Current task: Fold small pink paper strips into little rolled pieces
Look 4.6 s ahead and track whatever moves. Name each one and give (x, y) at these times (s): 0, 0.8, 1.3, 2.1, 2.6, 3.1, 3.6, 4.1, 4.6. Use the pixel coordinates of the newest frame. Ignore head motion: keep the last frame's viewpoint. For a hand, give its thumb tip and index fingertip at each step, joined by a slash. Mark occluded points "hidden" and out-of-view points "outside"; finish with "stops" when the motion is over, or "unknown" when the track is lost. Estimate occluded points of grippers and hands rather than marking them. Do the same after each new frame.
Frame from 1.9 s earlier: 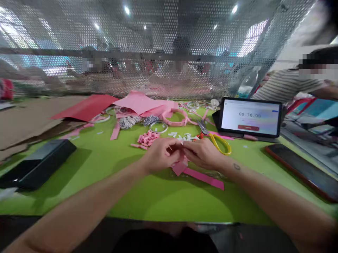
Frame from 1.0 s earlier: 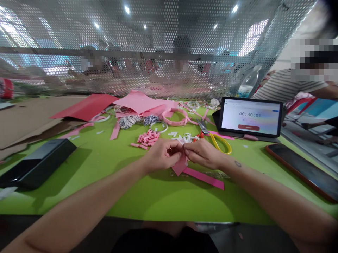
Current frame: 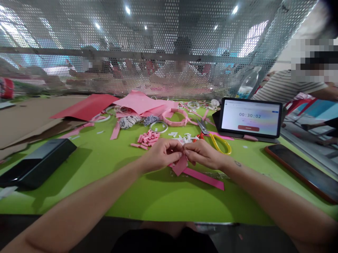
small pink paper strip: (182, 159) (180, 146) (177, 139) (178, 142) (179, 144) stops
left hand: (183, 156)/(184, 157) (179, 144)/(179, 147) (178, 142)/(177, 139) (182, 146)/(184, 147) (182, 146)/(186, 151) (182, 148)/(184, 151) (183, 148)/(184, 155) stops
right hand: (186, 154)/(192, 162) (197, 135)/(202, 143) (189, 146)/(187, 138) (185, 146)/(184, 144) (184, 148)/(182, 146) (185, 153)/(182, 148) (185, 151)/(183, 148) (184, 149)/(185, 147) (183, 149)/(181, 143)

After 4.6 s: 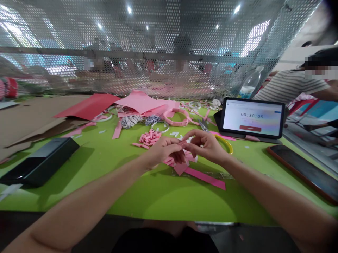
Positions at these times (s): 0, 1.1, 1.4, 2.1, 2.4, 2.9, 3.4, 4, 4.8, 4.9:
left hand: (184, 148)/(185, 156) (184, 154)/(187, 156) (187, 148)/(187, 156) (188, 151)/(192, 156) (183, 145)/(186, 151) (153, 132)/(150, 129) (182, 167)/(179, 163) (186, 155)/(184, 155) (182, 153)/(183, 154) (183, 152)/(183, 155)
right hand: (185, 149)/(183, 143) (185, 150)/(184, 148) (186, 149)/(184, 145) (186, 146)/(183, 143) (191, 139)/(185, 135) (183, 160)/(190, 155) (191, 160)/(192, 161) (185, 151)/(189, 155) (186, 149)/(191, 156) (186, 149)/(191, 157)

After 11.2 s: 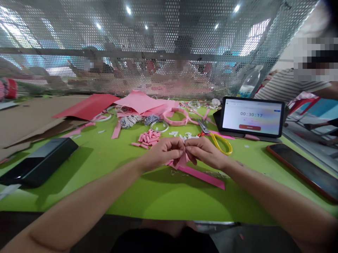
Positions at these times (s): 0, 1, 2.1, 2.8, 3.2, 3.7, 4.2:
small pink paper strip: (182, 157) (177, 139) (181, 139) stops
left hand: (184, 154)/(181, 155) (176, 140)/(173, 139) (180, 141)/(177, 137) (182, 143)/(183, 137) (182, 144)/(183, 137) (180, 141)/(181, 136) (180, 142)/(184, 138)
right hand: (187, 150)/(193, 159) (188, 147)/(186, 136) (184, 146)/(185, 145) (186, 142)/(188, 141) (187, 143)/(188, 141) (186, 146)/(182, 141) (185, 145)/(186, 140)

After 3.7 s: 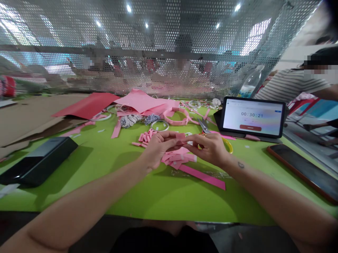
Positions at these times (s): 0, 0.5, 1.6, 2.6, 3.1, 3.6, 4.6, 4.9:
left hand: (181, 141)/(182, 136) (181, 142)/(185, 138) (183, 143)/(187, 142) (182, 143)/(188, 141) (182, 145)/(187, 142) (182, 147)/(188, 142) (181, 142)/(185, 138) (183, 144)/(187, 139)
right hand: (187, 146)/(183, 141) (186, 145)/(187, 140) (187, 146)/(184, 142) (186, 144)/(184, 139) (187, 144)/(185, 142) (188, 143)/(187, 142) (187, 139)/(187, 139) (189, 139)/(190, 139)

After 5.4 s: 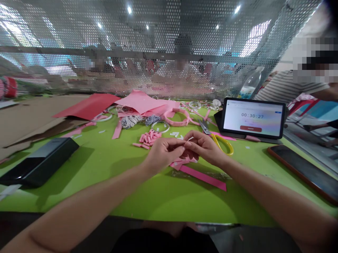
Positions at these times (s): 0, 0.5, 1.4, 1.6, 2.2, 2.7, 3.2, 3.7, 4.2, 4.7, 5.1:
small pink paper strip: (185, 143) (186, 141) (188, 146) (186, 144) (186, 143) (176, 132) hidden hidden hidden hidden hidden
small pink paper strip: hidden hidden hidden hidden hidden hidden (179, 145) (179, 146) (181, 149) (182, 142) (183, 153)
left hand: (188, 150)/(194, 144) (187, 145)/(191, 145) (185, 145)/(188, 141) (185, 144)/(188, 139) (185, 146)/(186, 139) (178, 137)/(177, 132) (164, 135)/(163, 136) (178, 145)/(173, 144) (181, 140)/(181, 142) (181, 141)/(180, 141) (182, 147)/(186, 148)
right hand: (186, 144)/(185, 143) (188, 146)/(183, 141) (186, 150)/(183, 144) (188, 147)/(182, 144) (187, 148)/(182, 143) (192, 136)/(190, 125) (187, 148)/(187, 147) (190, 153)/(185, 149) (185, 143)/(188, 152) (188, 138)/(190, 146) (187, 147)/(191, 151)

